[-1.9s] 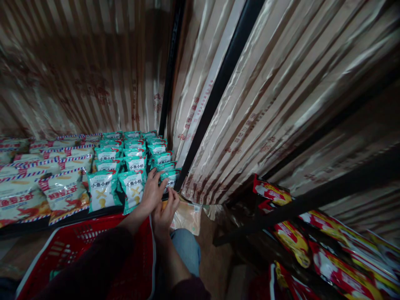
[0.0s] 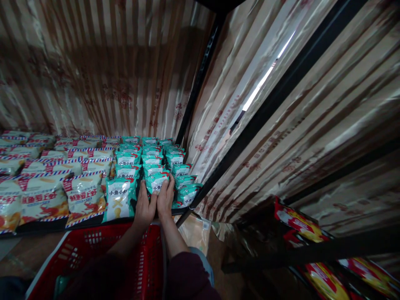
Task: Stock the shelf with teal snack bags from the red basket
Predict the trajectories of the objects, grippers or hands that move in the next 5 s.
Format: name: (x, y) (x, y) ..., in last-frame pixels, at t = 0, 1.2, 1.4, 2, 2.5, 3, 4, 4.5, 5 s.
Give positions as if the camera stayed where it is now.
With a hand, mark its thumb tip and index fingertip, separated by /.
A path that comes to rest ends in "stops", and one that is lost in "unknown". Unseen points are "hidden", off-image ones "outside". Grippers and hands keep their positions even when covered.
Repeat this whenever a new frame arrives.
teal snack bag: (119, 199) (119, 199) (119, 199) (122, 192) (124, 189) (129, 188) (127, 191) (122, 191) (124, 190)
left hand: (154, 194)/(145, 181) (150, 201)/(142, 187) (144, 220)/(137, 200) (117, 208)/(116, 193) (122, 196)/(108, 182) (126, 193)/(115, 179) (125, 197)/(113, 183) stops
right hand: (167, 181)/(169, 175) (162, 205)/(171, 192) (156, 212)/(161, 196) (127, 197)/(138, 182) (129, 187)/(141, 176) (135, 186)/(143, 178) (139, 188)/(145, 176) (132, 187)/(140, 169) (133, 180)/(134, 162)

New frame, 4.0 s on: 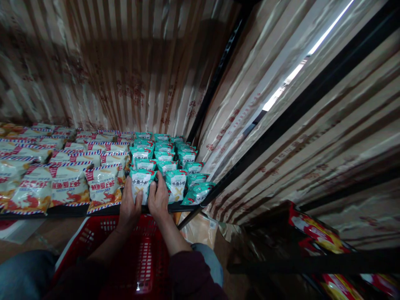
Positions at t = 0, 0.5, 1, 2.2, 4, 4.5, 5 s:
teal snack bag: (176, 186) (176, 186) (176, 186) (171, 181) (168, 188) stops
teal snack bag: hidden hidden hidden hidden hidden (117, 289) outside
right hand: (154, 183)/(159, 171) (148, 181)/(155, 165) (149, 175)/(150, 158) (165, 187)/(168, 175) unknown

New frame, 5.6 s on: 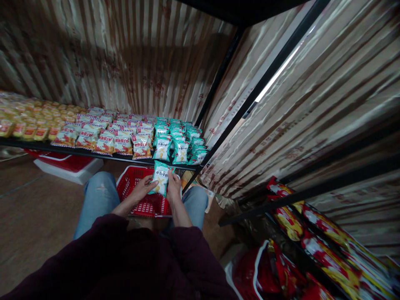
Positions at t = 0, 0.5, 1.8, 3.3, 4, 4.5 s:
teal snack bag: (161, 179) (156, 176) (155, 171) (163, 174) (161, 163) (164, 156)
left hand: (159, 182)/(158, 177) (154, 178)/(152, 176) (159, 172)/(155, 168) (156, 177)/(157, 173) (159, 166)/(154, 160) (161, 160)/(157, 153)
right hand: (169, 170)/(166, 172) (158, 183)/(159, 177) (155, 188)/(160, 174) (161, 182)/(167, 176) (165, 169)/(165, 164) (166, 161)/(170, 155)

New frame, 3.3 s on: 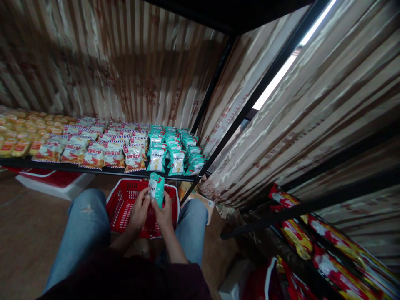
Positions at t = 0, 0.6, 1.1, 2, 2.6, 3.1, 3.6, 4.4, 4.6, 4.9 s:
teal snack bag: (156, 189) (154, 177) (158, 168) (157, 163) (158, 164) (159, 161) stops
left hand: (148, 195)/(150, 189) (152, 180)/(148, 173) (155, 173)/(150, 165) (157, 166)/(153, 159) (157, 167)/(151, 160) (158, 163)/(151, 157) (157, 165)/(151, 158) (159, 164)/(151, 156) stops
right hand: (154, 199)/(161, 190) (159, 184)/(160, 177) (160, 174)/(164, 167) (161, 168)/(166, 162) (166, 153)/(168, 148) (166, 151)/(167, 146) (162, 158)/(167, 152) (167, 170)/(171, 160) (173, 168)/(181, 159) (174, 165)/(181, 158)

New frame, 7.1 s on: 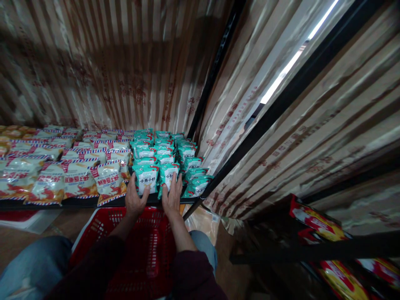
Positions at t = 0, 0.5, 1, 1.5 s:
left hand: (147, 187)/(134, 173) (143, 188)/(139, 175) (148, 191)/(142, 177) (148, 192)/(143, 178)

